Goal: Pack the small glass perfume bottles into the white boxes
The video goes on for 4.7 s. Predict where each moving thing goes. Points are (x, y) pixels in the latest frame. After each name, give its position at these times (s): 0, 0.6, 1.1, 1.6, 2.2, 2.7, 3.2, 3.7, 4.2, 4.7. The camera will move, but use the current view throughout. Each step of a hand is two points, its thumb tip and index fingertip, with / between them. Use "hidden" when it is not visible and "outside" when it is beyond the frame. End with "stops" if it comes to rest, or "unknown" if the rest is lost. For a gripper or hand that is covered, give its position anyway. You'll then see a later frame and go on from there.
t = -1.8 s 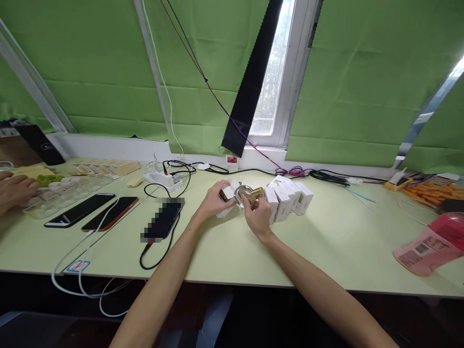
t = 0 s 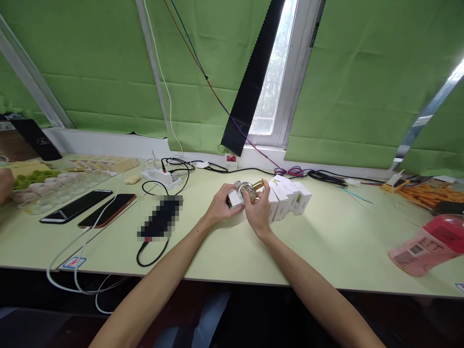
left hand: (243, 207)/(237, 191) (244, 207)/(239, 190) (245, 207)/(239, 188) (245, 205)/(238, 189) (245, 205)/(239, 191) (245, 202)/(235, 185) (245, 201)/(233, 182) (238, 194)/(232, 184) (231, 190)/(232, 188) (237, 193)/(235, 188)
right hand: (246, 191)/(261, 179) (244, 193)/(257, 182) (244, 193)/(256, 183) (245, 194)/(253, 186) (245, 194)/(244, 194) (251, 191)/(250, 189) (250, 191)/(249, 188) (248, 191)/(242, 191) stops

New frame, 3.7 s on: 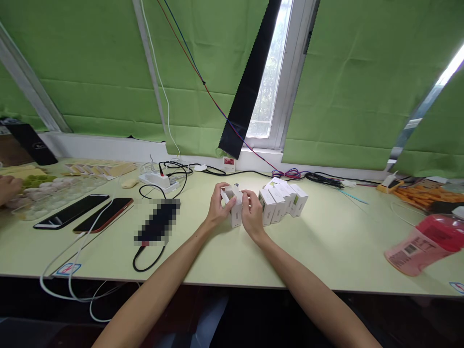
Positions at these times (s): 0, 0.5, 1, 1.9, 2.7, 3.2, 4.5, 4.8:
left hand: (235, 197)/(230, 187) (229, 193)/(230, 192) (234, 196)/(233, 191) (238, 197)/(233, 187) (234, 197)/(231, 190) (235, 196)/(226, 182) (234, 197)/(239, 190) (234, 198)/(240, 191)
right hand: (245, 194)/(240, 193) (244, 195)/(240, 195) (242, 194)/(239, 194) (243, 194)/(233, 198) (239, 197)/(236, 193) (236, 198)/(233, 193) (231, 204)/(238, 193) (231, 205)/(238, 190)

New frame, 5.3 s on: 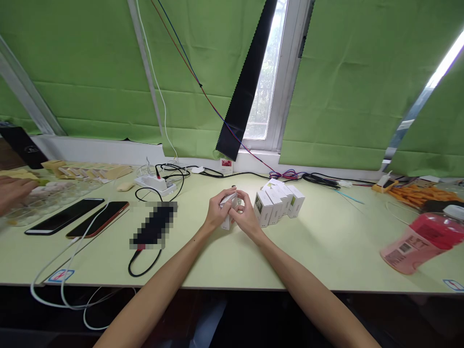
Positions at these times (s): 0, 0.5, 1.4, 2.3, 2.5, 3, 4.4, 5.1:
white box with brown picture: (228, 210) (227, 210) (227, 211) (228, 211) (228, 211) (232, 209) (257, 215) (265, 206)
white box with green picture: (296, 202) (296, 202) (296, 202) (296, 202) (296, 202) (296, 202) (286, 192) (278, 184)
row of white perfume boxes: (273, 202) (273, 202) (273, 202) (273, 202) (273, 202) (273, 202) (273, 197) (256, 188)
left hand: (231, 201)/(237, 193) (233, 200)/(237, 194) (230, 195)/(237, 195) (228, 198)/(234, 192) (228, 199)/(234, 193) (227, 198)/(229, 197) (262, 227)/(258, 230) (267, 228)/(275, 218)
right hand: (228, 208)/(234, 192) (228, 208)/(234, 192) (227, 205)/(231, 192) (229, 203)/(232, 190) (230, 202)/(232, 188) (243, 200)/(238, 192) (281, 185)/(281, 186) (254, 175)/(258, 179)

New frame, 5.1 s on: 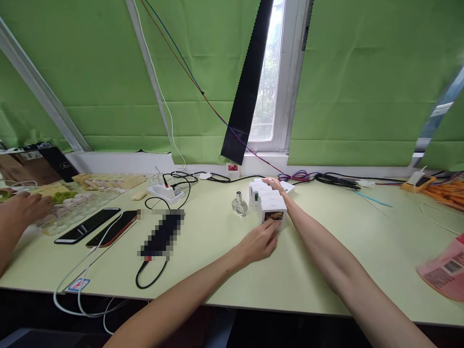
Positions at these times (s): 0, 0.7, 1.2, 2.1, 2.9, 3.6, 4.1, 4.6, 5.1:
white box with brown picture: (273, 212) (265, 206) (264, 208) (264, 208) (265, 208) (250, 208) (238, 209) (224, 203) (224, 203)
silver-capped glass perfume bottle: (239, 204) (239, 204) (238, 205) (240, 213) (244, 217) (249, 226) (248, 222) (245, 218) (240, 212)
white box with green picture: (286, 188) (286, 188) (287, 193) (285, 206) (290, 207) (290, 207) (290, 207) (290, 207) (283, 206)
left hand: (275, 237)/(285, 226) (268, 230)/(273, 221) (242, 206)/(236, 194) (250, 215)/(239, 211) (254, 219)/(243, 214) (264, 228)/(253, 225) (256, 223)/(251, 223) (254, 217)/(247, 217) (251, 214)/(238, 210)
right hand: (261, 178)/(265, 182) (270, 169)/(269, 175) (274, 189)/(276, 186) (283, 200)/(286, 198) (261, 209)/(269, 191) (256, 209)/(256, 204) (252, 209)/(246, 204) (254, 209)/(246, 205) (287, 197)/(283, 193)

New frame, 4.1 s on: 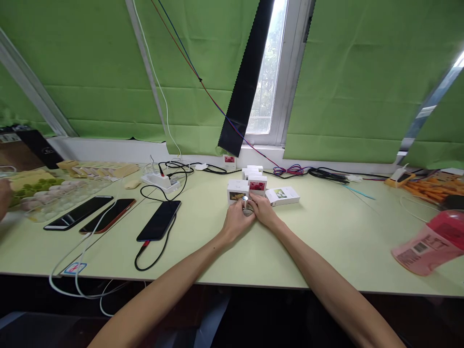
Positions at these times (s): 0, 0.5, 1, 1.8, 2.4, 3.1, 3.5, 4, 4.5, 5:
white box with brown picture: (237, 194) (226, 185) stops
silver-capped glass perfume bottle: (246, 206) (244, 203) (239, 198) (240, 199) (240, 199) (243, 198) hidden hidden hidden (249, 198)
white box with green picture: (283, 196) (283, 196) (277, 195) (276, 197) (273, 206) (260, 206) (249, 205) (241, 206) (237, 206) (233, 207)
left hand: (251, 212)/(246, 212) (249, 207)/(243, 206) (246, 204)/(234, 200) (246, 204)/(240, 202) (245, 206)/(244, 200) (248, 198)/(244, 197) (242, 198)/(243, 191) (242, 202)/(244, 190) (245, 202)/(251, 191) (238, 195)/(245, 187)
right hand: (248, 199)/(242, 194) (249, 199)/(242, 196) (281, 188)/(278, 185) (270, 205)/(274, 191) (269, 214)/(274, 203) (257, 196)/(255, 191) (245, 205)/(252, 187) (236, 211)/(249, 186) (237, 215)/(249, 187) (237, 209)/(246, 189)

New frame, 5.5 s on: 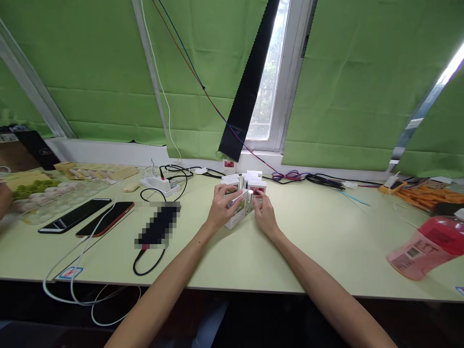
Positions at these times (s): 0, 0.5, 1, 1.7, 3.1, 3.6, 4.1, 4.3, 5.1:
silver-capped glass perfume bottle: (251, 203) (252, 203) (255, 205) (259, 202) (261, 205) (260, 207) (259, 207) (258, 207) hidden
white box with green picture: (237, 210) (235, 209) (236, 208) (237, 207) (238, 205) (240, 205) (241, 205) (241, 205) (252, 216)
left hand: (241, 197)/(244, 192) (238, 197)/(239, 193) (240, 200)/(242, 199) (235, 203)/(233, 207) (235, 200)/(240, 198) (232, 198)/(237, 200) (248, 209)/(244, 197) (246, 209)/(245, 197) (250, 228)/(256, 207)
right hand: (254, 199)/(255, 191) (247, 205)/(250, 192) (248, 203)/(254, 202) (255, 205)/(257, 201) (261, 201)/(263, 200) (260, 201)/(263, 200) (260, 202)/(265, 196) (260, 202)/(265, 196) unknown

